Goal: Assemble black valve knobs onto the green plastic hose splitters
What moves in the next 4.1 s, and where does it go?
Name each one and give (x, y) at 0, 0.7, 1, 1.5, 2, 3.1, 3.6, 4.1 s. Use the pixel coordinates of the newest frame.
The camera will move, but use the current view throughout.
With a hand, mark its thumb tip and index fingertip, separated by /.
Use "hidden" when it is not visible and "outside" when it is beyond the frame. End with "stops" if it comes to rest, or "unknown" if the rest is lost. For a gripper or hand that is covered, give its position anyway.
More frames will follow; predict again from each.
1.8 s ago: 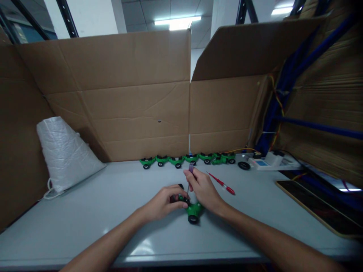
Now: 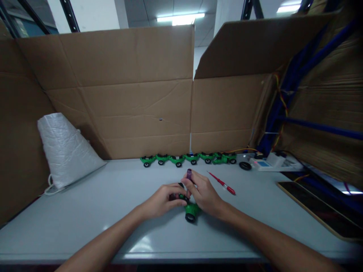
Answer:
right hand: (184, 179)/(186, 188) (183, 180)/(188, 180) (183, 178)/(185, 183) (185, 174)/(184, 177) (187, 172)/(182, 178) (183, 178)/(185, 177) (182, 179)/(185, 177) (184, 175)/(184, 176)

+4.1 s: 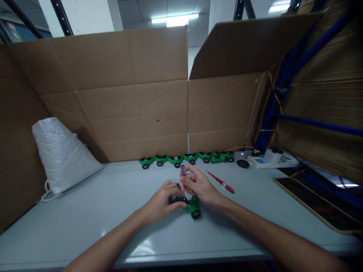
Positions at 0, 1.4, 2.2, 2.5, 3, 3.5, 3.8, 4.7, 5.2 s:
right hand: (182, 176)/(182, 177) (181, 177)/(182, 178) (179, 179)/(182, 181) (181, 177)/(175, 177) (179, 178)/(180, 176) (179, 179)/(178, 178) (182, 175)/(176, 175) (178, 183)/(178, 179) (178, 184)/(181, 183)

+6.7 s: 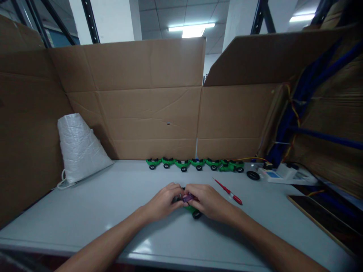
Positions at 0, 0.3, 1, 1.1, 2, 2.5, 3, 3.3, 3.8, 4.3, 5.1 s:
green plastic Y hose splitter: (193, 209) (194, 206) (193, 208) (192, 207) (190, 208) (190, 208) (190, 208) (188, 205) (186, 204) (185, 202) (177, 184)
purple-handled screwdriver: (189, 198) (200, 181) (194, 191) (193, 194) (198, 178) (207, 174) (201, 174) (200, 177) (204, 181) (204, 181) hidden
black valve knob: (179, 199) (182, 199) (182, 198) (182, 198) (173, 180) (174, 185) hidden hidden hidden hidden hidden
left hand: (189, 205)/(186, 203) (189, 207)/(188, 202) (188, 205)/(188, 201) (187, 204)/(188, 200) (176, 183)/(177, 182) (176, 188)/(178, 185) (185, 197)/(187, 192) (193, 221)/(193, 201) (188, 219)/(188, 201) (187, 217)/(184, 200) (188, 197)/(176, 176)
right hand: (186, 201)/(189, 202) (197, 181)/(197, 184) (190, 201)/(194, 200) (190, 212)/(195, 205) (194, 179)/(196, 183) (206, 176)/(206, 177) (199, 176)/(199, 177) (200, 179)/(199, 179) (203, 181)/(205, 182) (203, 183)/(205, 181) (191, 182)/(190, 186)

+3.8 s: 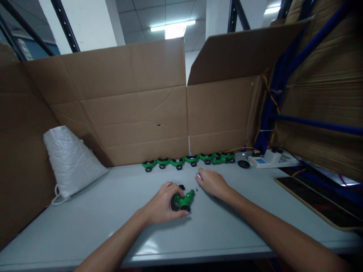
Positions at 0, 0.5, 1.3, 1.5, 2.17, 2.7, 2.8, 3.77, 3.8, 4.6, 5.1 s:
green plastic Y hose splitter: (183, 202) (183, 200) (173, 183) (171, 182) (174, 191) (175, 193) (175, 193) (171, 181) (171, 181) (173, 180) (175, 186)
left hand: (186, 215)/(184, 199) (186, 214)/(180, 198) (184, 194)/(171, 176) (181, 190)/(171, 175) (181, 191)/(176, 199) (181, 195)/(175, 192) (181, 194)/(175, 191) (175, 181)/(168, 175) (175, 182)/(168, 175) (174, 181)/(172, 173) (176, 180)/(179, 182)
right hand: (198, 177)/(200, 177) (198, 178)/(200, 176) (186, 180)/(186, 183) (195, 170)/(197, 173) (183, 181)/(176, 175) (182, 183)/(184, 187) (182, 183)/(186, 188) (183, 180)/(182, 179) (184, 180)/(182, 180) (183, 185)/(186, 188) (179, 195)/(184, 196)

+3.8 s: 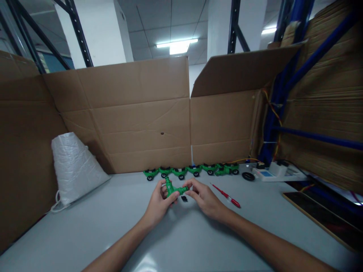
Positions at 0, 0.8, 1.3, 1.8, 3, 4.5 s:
green plastic Y hose splitter: (174, 190) (175, 190) (178, 196) (173, 194) (176, 200) (171, 199)
left hand: (179, 192)/(171, 184) (178, 191)/(175, 182) (179, 190)/(182, 192) (177, 188)/(177, 186) (183, 197)/(177, 193) (179, 193)/(175, 194)
right hand: (187, 191)/(185, 190) (186, 196)/(189, 199) (182, 207)/(187, 208) (186, 199)/(183, 199) (185, 192)/(183, 189) (188, 190)/(187, 192)

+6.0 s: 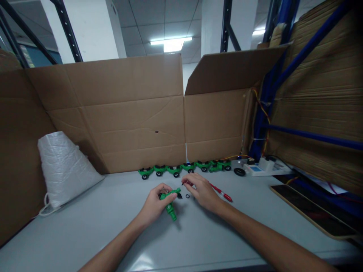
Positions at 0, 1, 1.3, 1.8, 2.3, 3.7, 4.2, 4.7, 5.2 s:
green plastic Y hose splitter: (169, 202) (156, 184) (155, 183) (162, 185) (163, 190) (160, 189) (164, 191) stops
red screwdriver: (221, 193) hidden hidden (196, 173) (190, 180) (182, 190) (180, 195) (180, 186) (179, 188)
left hand: (177, 194)/(173, 194) (165, 181)/(158, 182) (164, 183)/(155, 181) (169, 186)/(161, 183) (171, 187)/(162, 186) (164, 180)/(165, 190) (171, 187)/(170, 193) (170, 185)/(171, 189) (170, 186)/(170, 189)
right hand: (186, 185)/(183, 186) (206, 176)/(206, 174) (208, 180)/(209, 179) (199, 176)/(199, 176) (189, 179)/(190, 182) (181, 192)/(181, 196) (179, 197)/(180, 201) (182, 191)/(180, 192) (182, 192)/(180, 197)

